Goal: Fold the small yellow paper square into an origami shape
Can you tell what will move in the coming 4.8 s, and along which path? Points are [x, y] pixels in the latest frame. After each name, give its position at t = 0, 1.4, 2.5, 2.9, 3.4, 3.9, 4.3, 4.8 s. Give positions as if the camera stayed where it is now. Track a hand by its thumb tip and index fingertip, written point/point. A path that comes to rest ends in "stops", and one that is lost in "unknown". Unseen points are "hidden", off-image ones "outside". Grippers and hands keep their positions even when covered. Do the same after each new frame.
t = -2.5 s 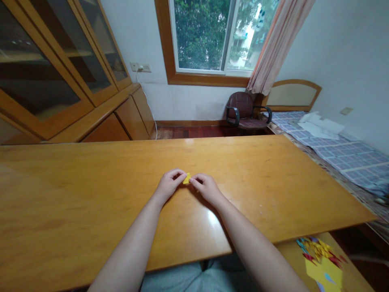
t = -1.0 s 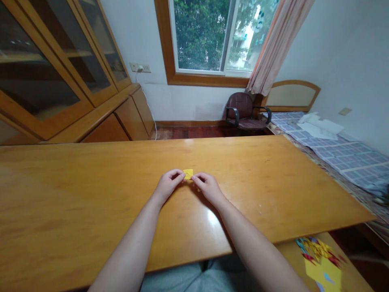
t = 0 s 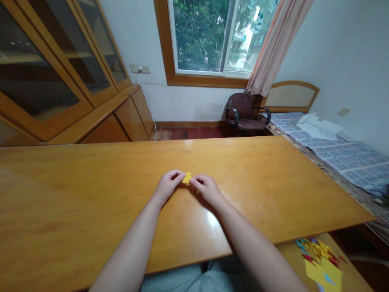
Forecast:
small folded yellow paper: [187, 178] [186, 179] [185, 170] [185, 172] [185, 170] [186, 167] stops
left hand: [185, 176]/[185, 180] [188, 178]/[186, 183] [184, 169]/[184, 172] [184, 170]/[183, 174] [182, 168]/[183, 173] stops
right hand: [191, 181]/[190, 186] [189, 176]/[189, 180] [189, 168]/[189, 172] [189, 169]/[189, 173] [189, 168]/[189, 172] [189, 168]/[189, 172] [191, 167]/[191, 168] [191, 167]/[188, 167]

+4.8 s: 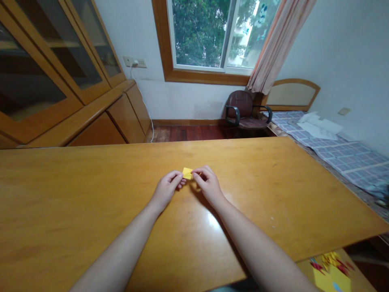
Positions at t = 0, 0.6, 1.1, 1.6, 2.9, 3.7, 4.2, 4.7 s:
small folded yellow paper: [188, 174] [187, 171] [187, 172] [188, 173] [189, 175] [189, 177] [188, 182] [189, 179]

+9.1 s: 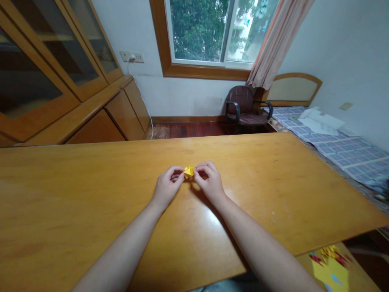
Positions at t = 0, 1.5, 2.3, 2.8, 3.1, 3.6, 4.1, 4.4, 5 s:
right hand: [195, 173]/[195, 174] [190, 178]/[189, 178] [194, 175]/[194, 166] [194, 173]/[194, 170] [193, 174]/[193, 171] [193, 176]/[192, 176] stops

